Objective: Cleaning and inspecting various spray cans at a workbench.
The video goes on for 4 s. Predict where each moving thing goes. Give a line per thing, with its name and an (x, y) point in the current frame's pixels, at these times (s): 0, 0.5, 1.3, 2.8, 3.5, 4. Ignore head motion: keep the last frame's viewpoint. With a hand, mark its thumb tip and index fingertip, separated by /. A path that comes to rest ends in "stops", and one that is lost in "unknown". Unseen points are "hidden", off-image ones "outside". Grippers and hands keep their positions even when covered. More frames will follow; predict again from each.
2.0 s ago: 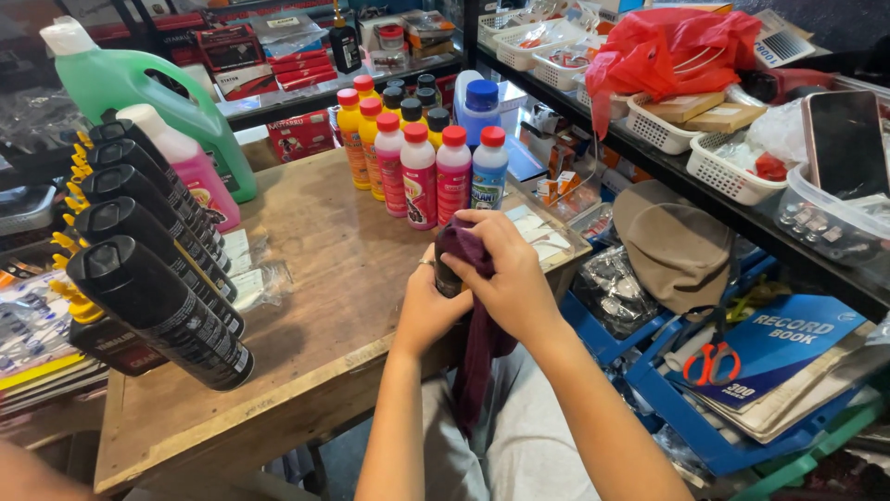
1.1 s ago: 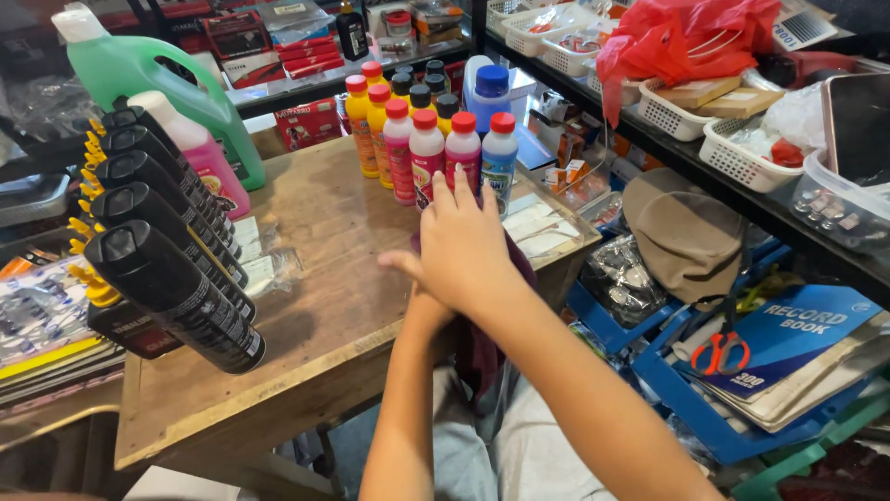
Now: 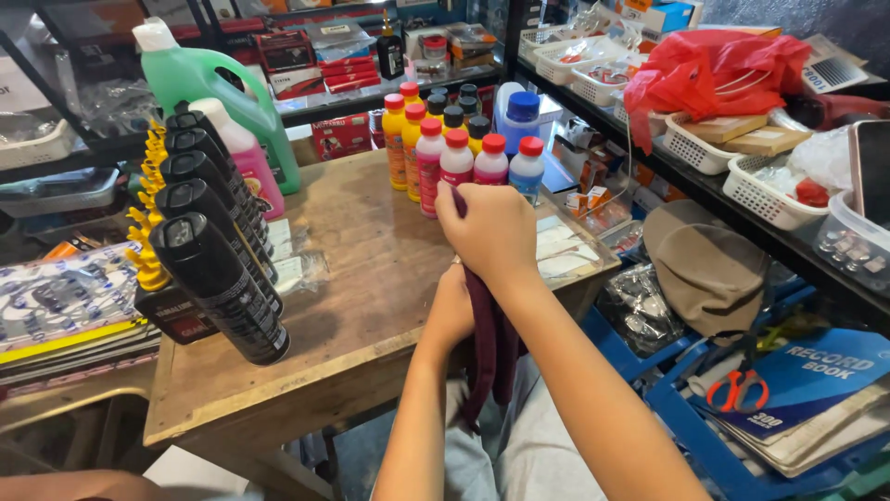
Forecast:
black spray can with yellow label: hidden hidden (483, 261) (491, 271) (488, 277) (497, 282)
maroon cloth: (487, 327) (490, 331) (505, 318) (516, 328) (514, 330) (540, 295)
left hand: (503, 278)/(495, 247) (500, 279)/(491, 245) (514, 285)/(497, 244) (521, 296)/(505, 262) (521, 298)/(498, 260) (521, 312)/(502, 268)
right hand: (441, 185)/(456, 210) (480, 233)/(476, 232) (483, 278)/(508, 227) (509, 273)/(517, 244) (518, 260)/(511, 245) (565, 211)/(557, 190)

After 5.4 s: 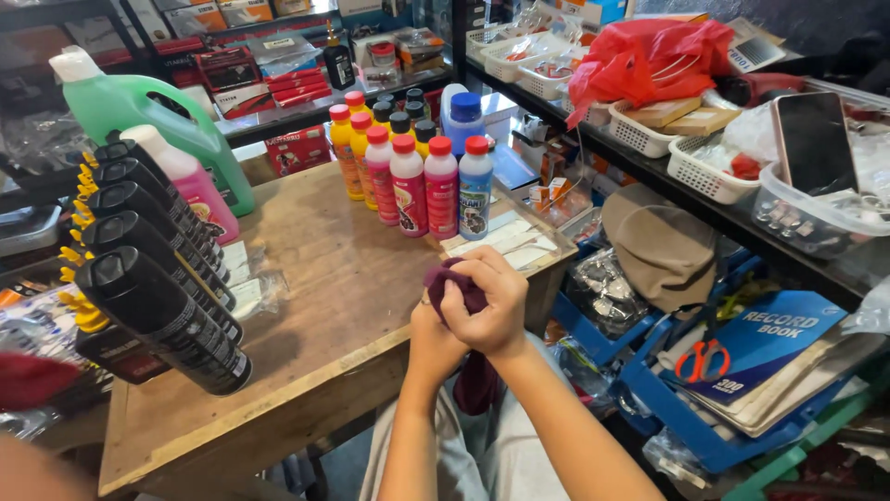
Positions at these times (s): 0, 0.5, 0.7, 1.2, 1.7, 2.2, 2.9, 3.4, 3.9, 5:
maroon cloth: (459, 299) (465, 317) (463, 323) (463, 324) (463, 325) (478, 366) (491, 402) (489, 400) (487, 402) (496, 412)
left hand: (483, 306)/(464, 279) (480, 325)/(468, 302) (483, 333)/(469, 307) (486, 342)/(470, 312) (486, 345)/(472, 311) (500, 383)/(471, 337) (506, 449)/(487, 410) stops
right hand: (451, 281)/(453, 272) (470, 324)/(470, 313) (471, 331)/(473, 320) (475, 345)/(478, 333) (477, 349)/(482, 337) (494, 283)/(496, 280) (502, 403)/(502, 396) (499, 403)/(496, 390) (497, 418)/(492, 393) (503, 414)/(484, 398)

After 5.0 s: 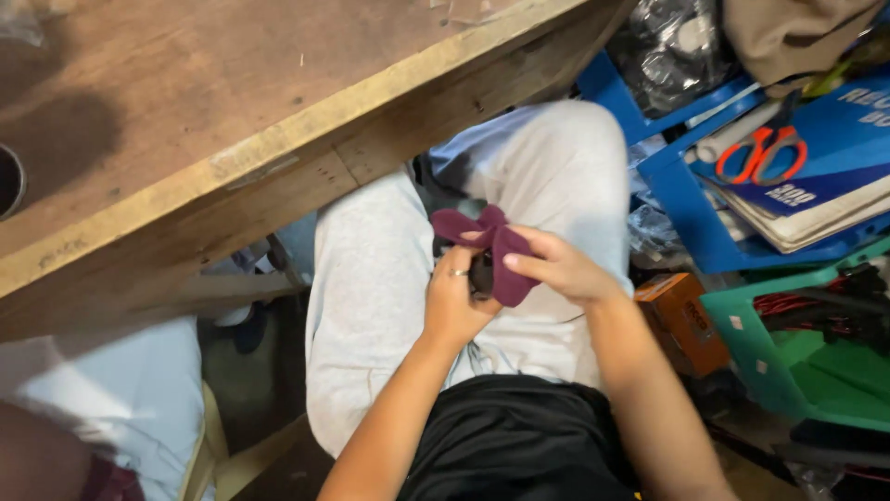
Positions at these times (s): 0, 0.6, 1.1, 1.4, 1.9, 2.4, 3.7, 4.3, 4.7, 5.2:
black spray can with yellow label: (481, 276) (492, 270) (495, 268) (499, 270) (496, 263) (492, 277) (498, 270) (498, 265) (495, 272) hidden
maroon cloth: (498, 250) (514, 249) (527, 231) (530, 253) (542, 259) (517, 262) (511, 275) (512, 272) (515, 270) (497, 264)
left hand: (505, 285)/(483, 246) (503, 290)/(481, 247) (510, 280)/(485, 243) (511, 285)/(487, 248) (514, 279)/(479, 242) (504, 295)/(488, 247) (521, 288)/(505, 239) (514, 281)/(494, 232) (507, 290)/(498, 242) (496, 281)/(478, 237)
right hand: (507, 257)/(483, 228) (527, 257)/(508, 244) (556, 223)/(538, 208) (555, 240)/(513, 233) (581, 244)/(526, 229) (508, 291)/(508, 228) (522, 273)/(501, 250) (521, 258)/(497, 241) (521, 261)/(511, 251) (487, 256)/(481, 244)

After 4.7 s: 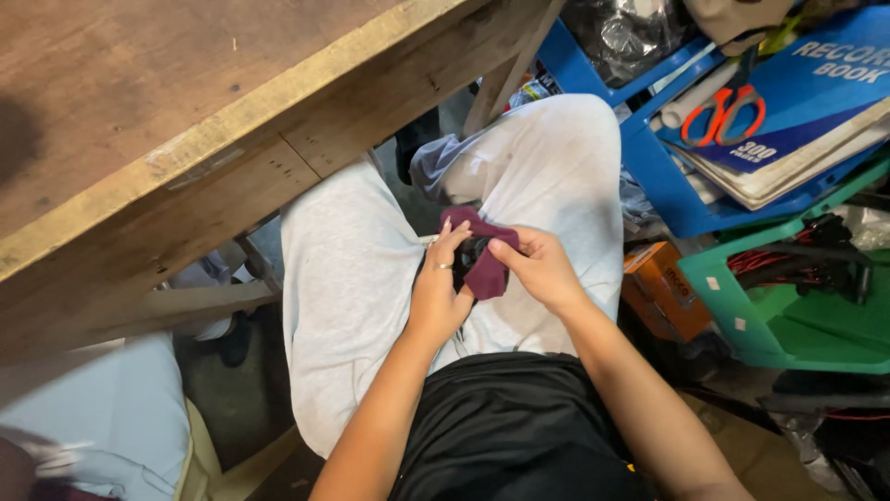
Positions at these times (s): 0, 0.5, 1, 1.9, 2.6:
maroon cloth: (487, 257) (467, 252) (478, 247) (473, 255) (467, 249)
left hand: (480, 278)/(465, 230) (468, 270)/(447, 227) (475, 277)/(454, 232) (467, 270)/(452, 229) (460, 275)/(444, 229)
right hand: (492, 248)/(481, 239) (456, 244)/(450, 233) (490, 223)/(483, 229) (475, 248)/(475, 236) (453, 264)/(463, 231)

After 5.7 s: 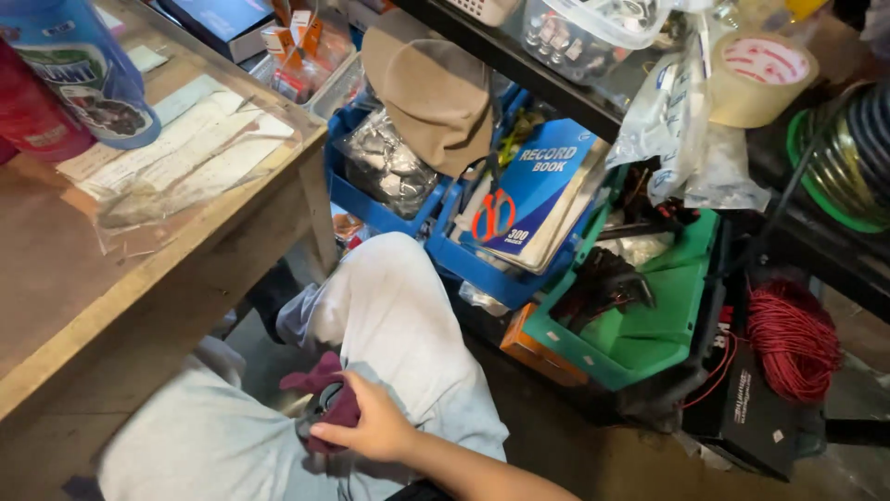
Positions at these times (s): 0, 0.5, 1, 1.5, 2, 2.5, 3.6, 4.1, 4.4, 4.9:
black spray can with yellow label: (321, 415) (298, 401) (320, 386) (320, 385) (318, 388) (323, 410) hidden hidden hidden (299, 400)
maroon cloth: (334, 399) (327, 389) (330, 372) (333, 378) (337, 386) (342, 393) (347, 382) (323, 389) (315, 391) (349, 350)
right hand: (317, 432)/(327, 378) (308, 427)/(319, 370) (318, 395)/(323, 355) (336, 354)/(332, 360) (336, 377)/(319, 337) (327, 378)/(320, 372) (336, 350)/(345, 349) (304, 388)/(308, 365) (303, 370)/(315, 364) (394, 298)/(351, 314)

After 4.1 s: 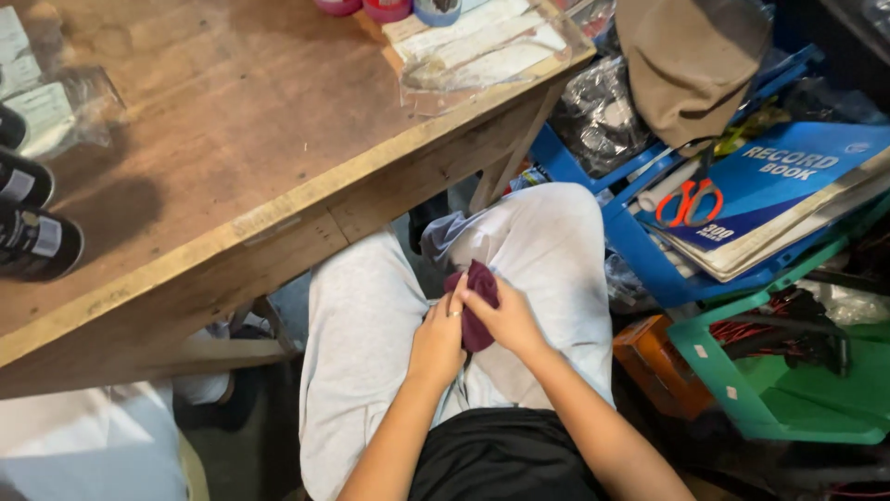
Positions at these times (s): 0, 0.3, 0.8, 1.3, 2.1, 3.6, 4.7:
black spray can with yellow label: hidden hidden (466, 302) (456, 299) (477, 315) (507, 344) (499, 317)
maroon cloth: (477, 303) (469, 302) (504, 281) (500, 308) (501, 335) (532, 353) (512, 346)
left hand: (455, 343)/(460, 275) (457, 336)/(454, 274) (479, 330)/(451, 274) (476, 312)/(439, 280) (494, 336)/(471, 286) (500, 355)/(491, 323) (505, 344)/(483, 307)
right hand: (465, 295)/(470, 279) (468, 280)/(476, 280) (564, 253)/(519, 251) (515, 293)/(493, 275) (490, 314)/(485, 275) (533, 305)/(508, 298) (537, 320)/(498, 284)

